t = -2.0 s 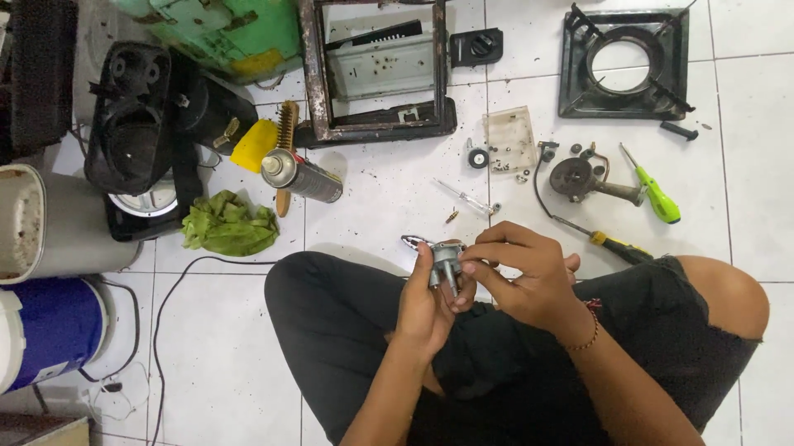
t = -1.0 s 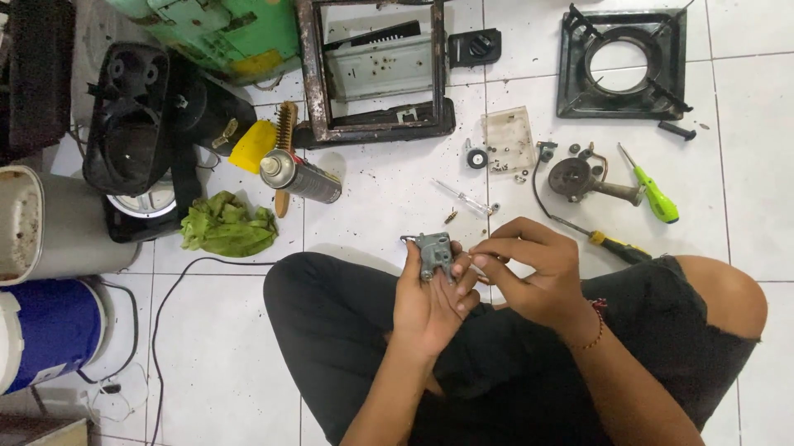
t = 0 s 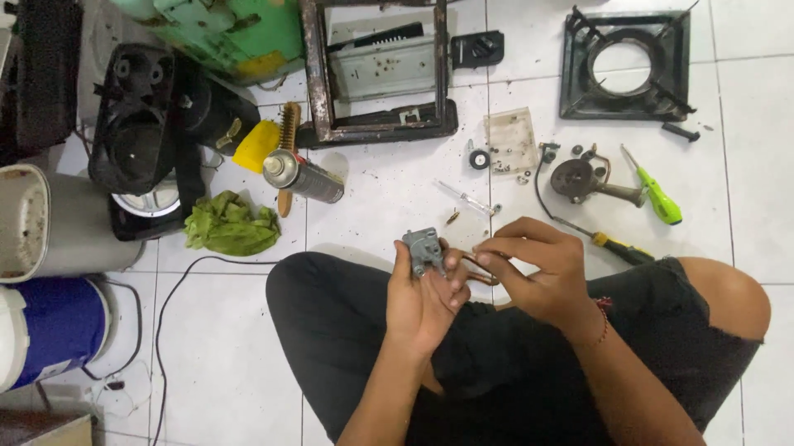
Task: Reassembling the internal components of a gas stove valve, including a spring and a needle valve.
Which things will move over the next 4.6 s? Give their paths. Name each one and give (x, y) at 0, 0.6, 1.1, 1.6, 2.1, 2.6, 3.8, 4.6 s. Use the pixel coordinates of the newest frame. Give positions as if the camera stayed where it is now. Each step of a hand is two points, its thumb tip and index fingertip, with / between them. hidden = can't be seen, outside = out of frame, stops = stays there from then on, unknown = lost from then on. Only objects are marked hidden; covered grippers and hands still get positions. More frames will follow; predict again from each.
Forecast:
grey metal gas valve body: (424, 250) (435, 255) (445, 251) (449, 272) (468, 291) (458, 284) (459, 290) (447, 288)
thin needle pin: (466, 255) hidden hidden hidden hidden hidden (475, 278) (472, 280)
left hand: (388, 236)/(438, 244) (397, 241)/(450, 247) (419, 241)/(457, 241) (481, 288)/(445, 242) (491, 313)/(466, 258) (471, 312)/(460, 258) (462, 315)/(461, 258) (452, 312)/(455, 252)
right hand: (476, 252)/(473, 252) (464, 253)/(459, 254) (469, 244)/(466, 245) (471, 253)/(462, 249) (481, 282)/(474, 273) (483, 278)/(481, 269) (475, 288)/(483, 281) (480, 279)/(484, 278)

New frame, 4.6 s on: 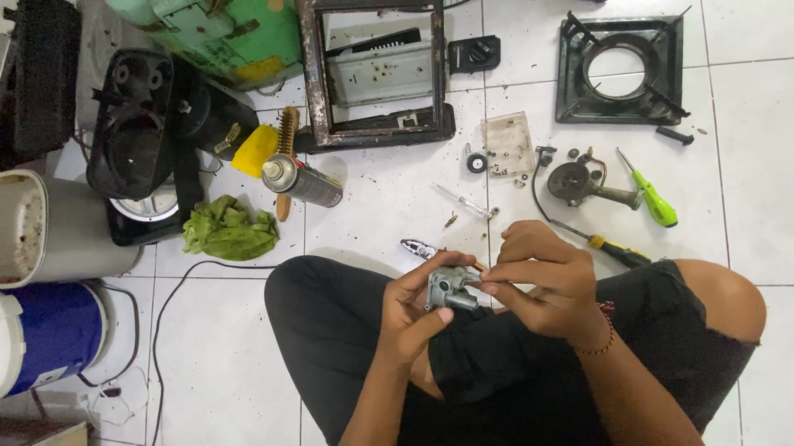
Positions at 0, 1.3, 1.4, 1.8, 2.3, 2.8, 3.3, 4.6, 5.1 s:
grey metal gas valve body: (449, 290) (457, 278) (460, 280) (460, 279) (451, 276) (443, 280) (444, 283) (463, 313) (485, 314)
thin needle pin: (474, 281) (473, 264) (476, 266) (478, 266) (474, 265) hidden hidden hidden hidden
left hand: (454, 313)/(457, 254) (463, 301)/(453, 242) (464, 304)/(459, 244) (461, 306)/(462, 247) (458, 299)/(449, 245) (457, 291)/(450, 251) (456, 294)/(448, 257) (479, 344)/(461, 284) (495, 332)/(485, 290)
right hand: (481, 281)/(486, 279) (481, 274)/(480, 265) (483, 275)/(482, 265) (487, 276)/(485, 267) (480, 274)/(486, 269) (465, 269)/(468, 268) (466, 268)/(466, 269) (613, 164)/(607, 159) (604, 168)/(600, 166)

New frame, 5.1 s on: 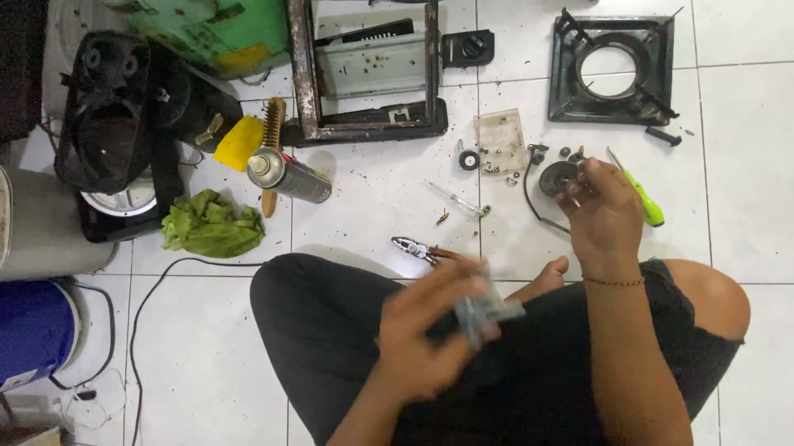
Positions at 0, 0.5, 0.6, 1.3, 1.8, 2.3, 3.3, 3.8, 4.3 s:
grey metal gas valve body: (484, 312) (433, 231) (433, 229) (426, 235) (415, 237) (415, 241) (421, 213) (431, 223) (445, 226)
thin needle pin: hidden hidden (487, 207) (477, 230) (481, 228) (459, 234) hidden hidden hidden
left hand: (494, 331)/(485, 288) (445, 240)/(435, 211) (445, 240)/(431, 209) (427, 244)/(430, 210) (405, 243)/(426, 221) (407, 243)/(432, 223) (424, 223)/(413, 208) (439, 228)/(426, 212) (460, 231)/(434, 211)
right hand: (596, 165)/(591, 164) (513, 198)/(514, 196) (499, 205)/(500, 201) (485, 226)/(488, 223) (490, 227)/(492, 223) (469, 236)/(470, 231) (543, 178)/(543, 170) (513, 200)/(515, 200) (571, 192)/(565, 182)

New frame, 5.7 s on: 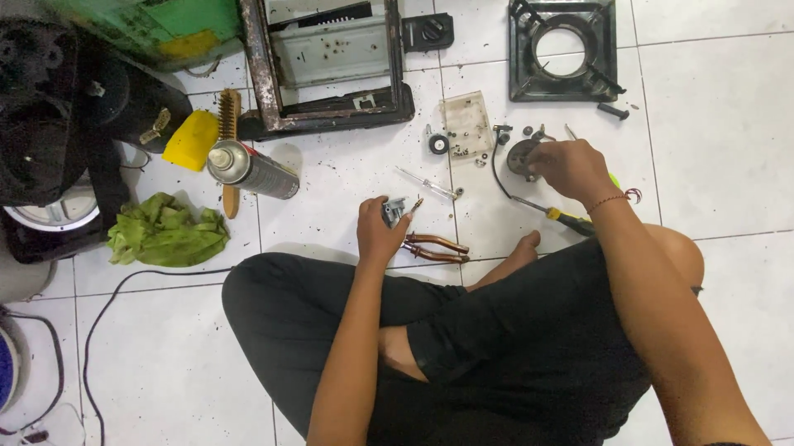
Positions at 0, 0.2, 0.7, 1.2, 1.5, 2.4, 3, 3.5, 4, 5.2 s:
grey metal gas valve body: (395, 211) (396, 211) (396, 212) (395, 211) (397, 212) (392, 205) (417, 203) (435, 218) (432, 214) hidden
left hand: (409, 215)/(387, 200) (410, 215)/(387, 200) (411, 216)/(388, 200) (410, 214)/(388, 199) (412, 215)/(389, 199) (391, 210)/(389, 203) (417, 213)/(411, 197) (433, 225)/(426, 209) (425, 214)/(431, 201) (384, 230)/(374, 227)
right hand: (539, 169)/(534, 160) (541, 169)/(534, 163) (542, 176)/(532, 166) (552, 175)/(545, 163) (557, 185)/(554, 178) (469, 214)/(464, 208) (439, 200)/(439, 181) (441, 202)/(439, 205) (441, 202)/(428, 209) (468, 210)/(482, 191)

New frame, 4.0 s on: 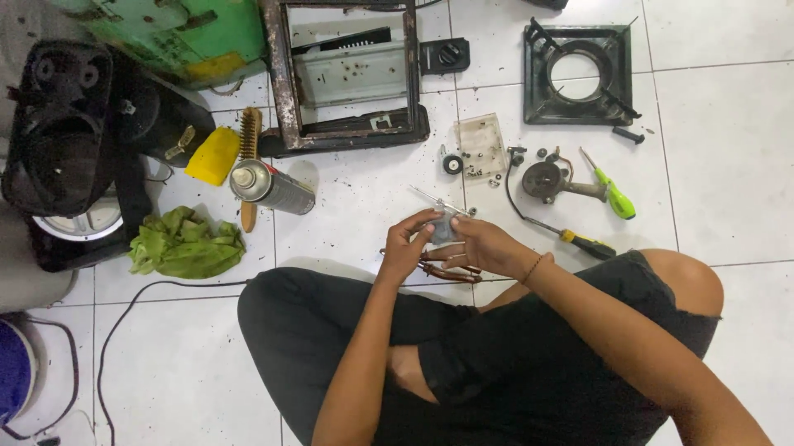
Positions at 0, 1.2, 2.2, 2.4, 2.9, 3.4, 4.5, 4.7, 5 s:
grey metal gas valve body: (442, 228) hidden (505, 213) stops
left hand: (435, 227)/(440, 215) (393, 242)/(383, 239) (397, 250)/(391, 242) (398, 249)/(392, 240) (439, 237)/(440, 225) (434, 234)/(436, 228) (434, 237)/(433, 229) (428, 234)/(429, 227) (432, 240)/(436, 231)
right hand: (451, 216)/(438, 222) (476, 224)/(490, 205) (471, 227)/(473, 231) (468, 228)/(465, 226) (446, 236)/(444, 228) (445, 233)/(441, 226) stops

